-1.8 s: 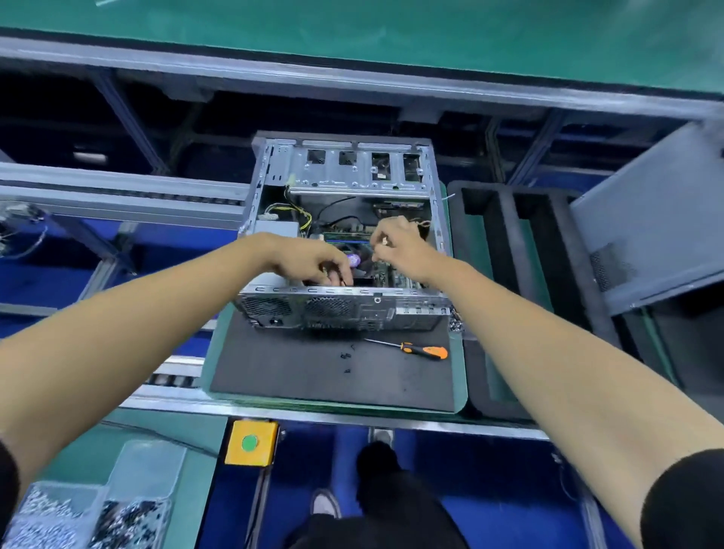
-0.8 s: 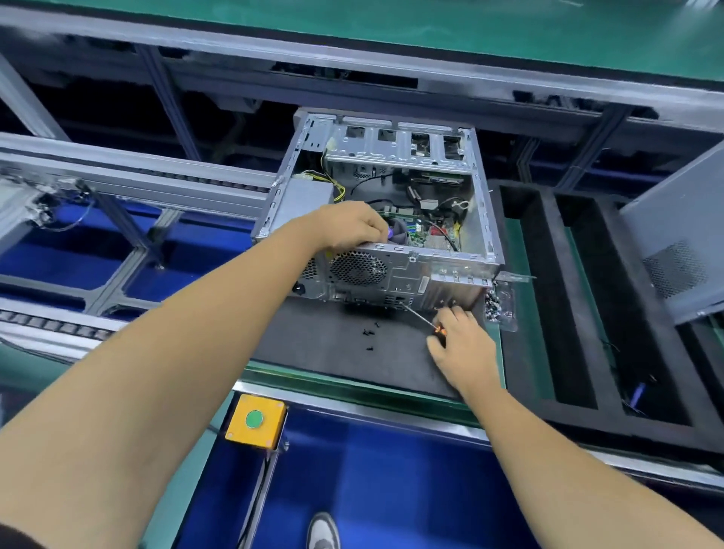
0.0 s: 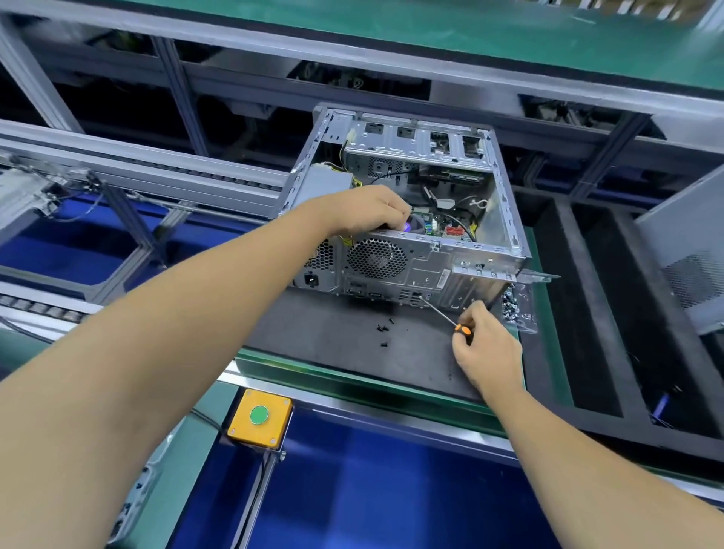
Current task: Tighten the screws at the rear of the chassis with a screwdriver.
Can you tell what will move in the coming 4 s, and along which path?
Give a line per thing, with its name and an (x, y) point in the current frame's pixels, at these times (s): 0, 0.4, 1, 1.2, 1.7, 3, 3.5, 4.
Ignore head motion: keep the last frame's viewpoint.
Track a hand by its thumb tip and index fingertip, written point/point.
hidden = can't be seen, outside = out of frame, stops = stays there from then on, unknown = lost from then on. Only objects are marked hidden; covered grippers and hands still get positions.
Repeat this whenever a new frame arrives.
left hand: (393, 229)/(380, 227) (389, 225)/(382, 225) (388, 222)/(379, 222) (386, 221)/(378, 223) (387, 216)/(379, 215) (411, 315)/(408, 313) (410, 311)/(410, 310) (426, 324)/(413, 289)
right hand: (463, 334)/(468, 328) (463, 334)/(468, 327) (464, 334)/(470, 325) (465, 333)/(469, 326) (464, 334)/(469, 325) (451, 344)/(458, 336) stops

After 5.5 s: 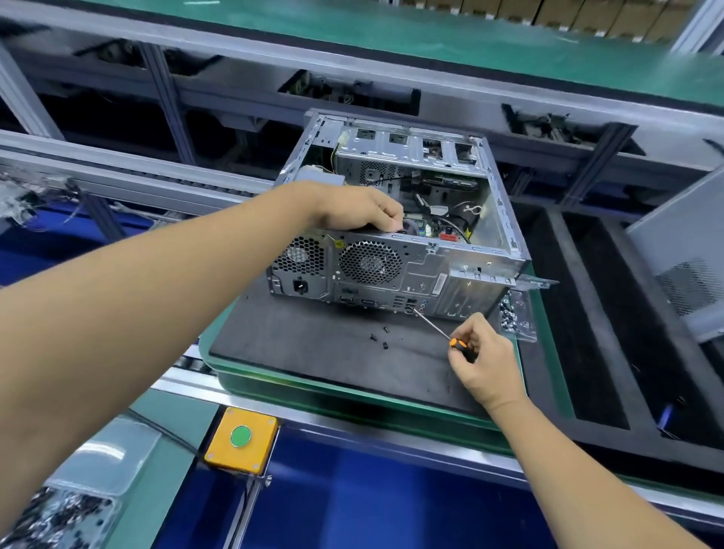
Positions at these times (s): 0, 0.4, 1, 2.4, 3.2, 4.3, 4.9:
orange and black screwdriver: (455, 342) (453, 336) (424, 332) (428, 331) (427, 331) (430, 309) (420, 311)
small black screw: (415, 310) (417, 296) (388, 291) (394, 288) (393, 288) (416, 250) (405, 252)
left hand: (392, 231)/(384, 234) (392, 228)/(405, 238) (390, 229)/(394, 240) (393, 230)/(380, 239) (397, 230)/(383, 243) (406, 236)/(393, 242) (398, 260)/(400, 242)
right hand: (453, 351)/(456, 342) (450, 347)/(454, 337) (425, 341)/(425, 335) (430, 340)/(430, 332) (430, 340)/(429, 331) (434, 317)/(438, 324) (426, 318)/(429, 327)

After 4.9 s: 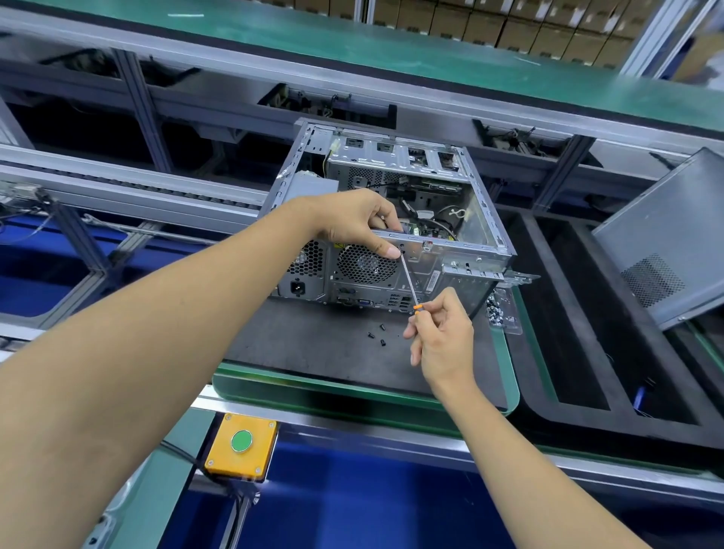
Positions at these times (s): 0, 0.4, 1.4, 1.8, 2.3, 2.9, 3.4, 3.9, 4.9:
orange and black screwdriver: (417, 307) (414, 308) (411, 307) (407, 306) (402, 302) (404, 302) (402, 294) (404, 296) (404, 300)
right hand: (423, 313)/(427, 321) (419, 316)/(424, 322) (413, 316)/(417, 322) (408, 316)/(409, 321) (393, 312)/(395, 313) (399, 317)/(387, 321) (401, 311)/(388, 318) (394, 315)/(383, 317) (408, 311)/(399, 319)

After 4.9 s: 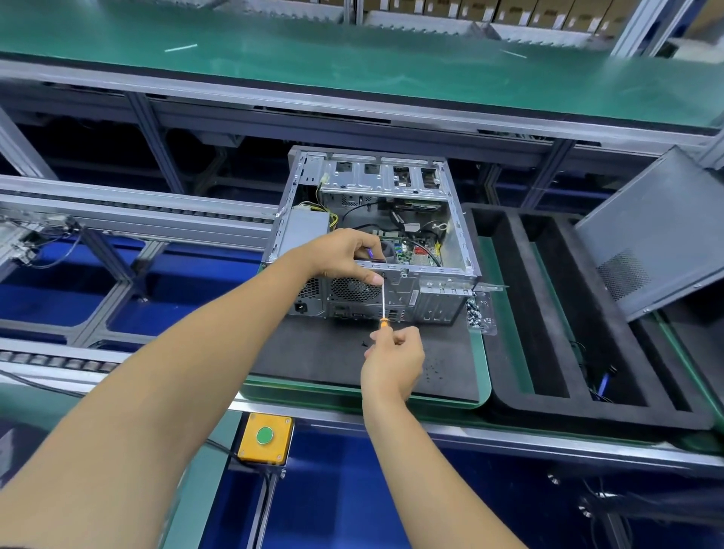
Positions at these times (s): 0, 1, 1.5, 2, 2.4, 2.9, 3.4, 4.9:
right hand: (388, 331)/(381, 339) (378, 338)/(374, 343) (390, 330)/(382, 340) (393, 328)/(389, 340) (383, 331)/(380, 343) (380, 333)/(390, 339) (372, 338)/(372, 340) (392, 326)/(394, 337)

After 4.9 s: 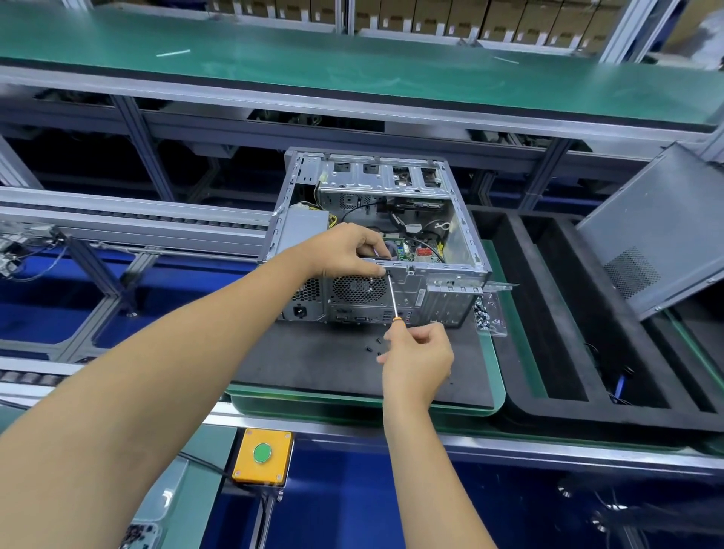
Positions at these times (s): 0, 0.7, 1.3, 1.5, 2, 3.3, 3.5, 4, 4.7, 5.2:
orange and black screwdriver: (397, 319) (392, 321) (393, 320) (389, 321) (394, 317) (393, 319) (388, 321) (393, 318) (394, 316) (387, 308)
right hand: (400, 326)/(403, 339) (384, 340)/(380, 343) (386, 336)/(387, 344) (382, 324)/(380, 333) (379, 321)/(384, 326) (394, 331)/(400, 339) (378, 329)/(383, 331) (385, 332)/(392, 336) (386, 331)/(390, 334) (370, 317)/(384, 323)

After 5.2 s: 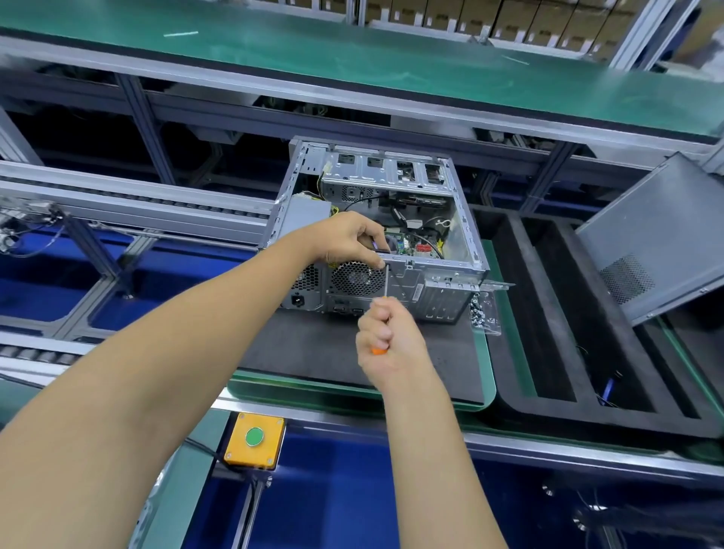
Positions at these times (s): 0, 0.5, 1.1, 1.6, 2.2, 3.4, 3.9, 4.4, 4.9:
orange and black screwdriver: (385, 300) (379, 311) (391, 317) (391, 314) (385, 313) (381, 308) (380, 305) (389, 311) (386, 311)
right hand: (368, 308)/(381, 315) (362, 323)/(361, 315) (395, 331)/(402, 335) (383, 334)/(393, 332) (380, 318)/(386, 331) (378, 316)/(369, 320) (369, 311)/(373, 316) (385, 326)/(392, 331) (375, 327)/(391, 322)

